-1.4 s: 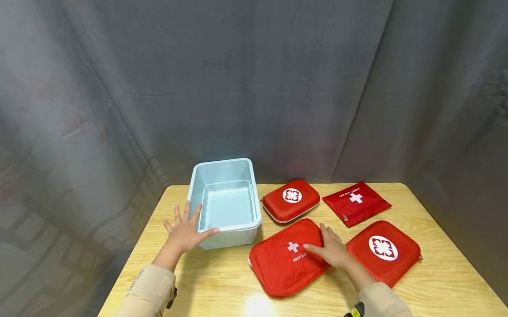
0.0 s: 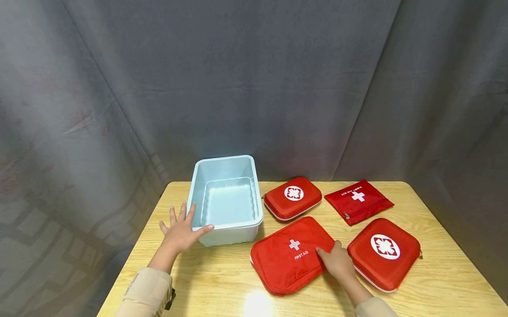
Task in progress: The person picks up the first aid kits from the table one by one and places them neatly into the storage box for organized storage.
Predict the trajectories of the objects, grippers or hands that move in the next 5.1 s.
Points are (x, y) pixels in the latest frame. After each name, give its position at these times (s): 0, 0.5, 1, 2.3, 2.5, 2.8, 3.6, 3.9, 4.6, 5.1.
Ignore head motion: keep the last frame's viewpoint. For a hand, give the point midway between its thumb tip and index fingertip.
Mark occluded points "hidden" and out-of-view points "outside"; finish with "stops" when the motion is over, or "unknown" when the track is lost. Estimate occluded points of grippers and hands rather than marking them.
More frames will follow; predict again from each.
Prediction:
large red soft first aid pouch: (292, 255) (292, 255) (289, 254) (286, 253) (287, 253) (287, 253) (291, 250) (293, 249) (298, 242) (297, 240)
right hand: (332, 251) (334, 251) (331, 251) (325, 255) (326, 254) (329, 252) (338, 247) (342, 247) (353, 242) (352, 237)

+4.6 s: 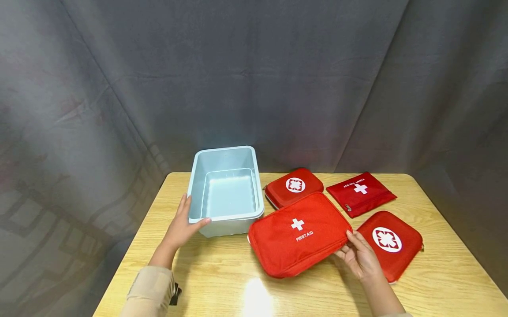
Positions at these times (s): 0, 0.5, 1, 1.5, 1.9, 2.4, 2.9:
right hand: (354, 236) (353, 231) (350, 226) (348, 224) (348, 222) stops

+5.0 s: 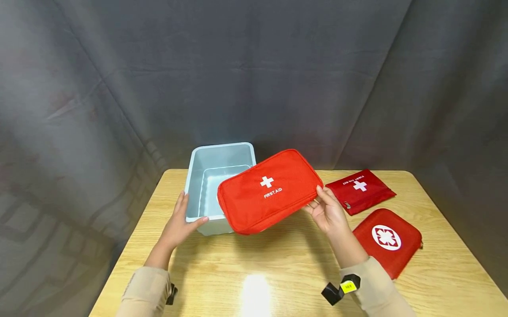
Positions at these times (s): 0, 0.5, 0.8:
large red soft first aid pouch: (269, 191) (263, 187) (259, 184)
right hand: (324, 189) (315, 184) (310, 180)

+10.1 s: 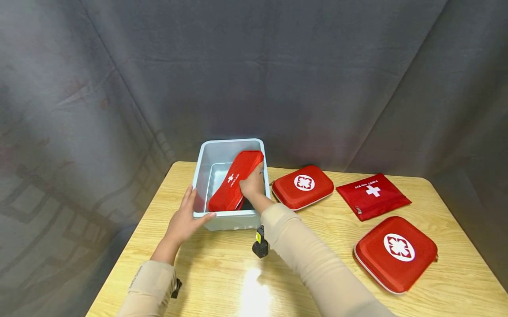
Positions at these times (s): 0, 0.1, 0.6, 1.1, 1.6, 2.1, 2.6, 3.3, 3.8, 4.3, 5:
right hand: (256, 170) (256, 171) (253, 174) (255, 176) (254, 180) (253, 185) (250, 189) (243, 181) (253, 178) (267, 185) (293, 198)

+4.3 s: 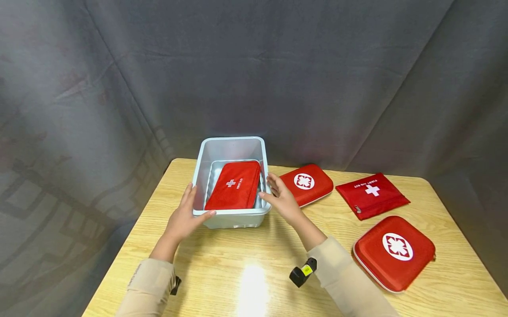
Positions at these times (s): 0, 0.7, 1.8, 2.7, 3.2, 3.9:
right hand: (267, 184) (293, 197) (339, 214) (372, 227) (390, 238) (414, 254)

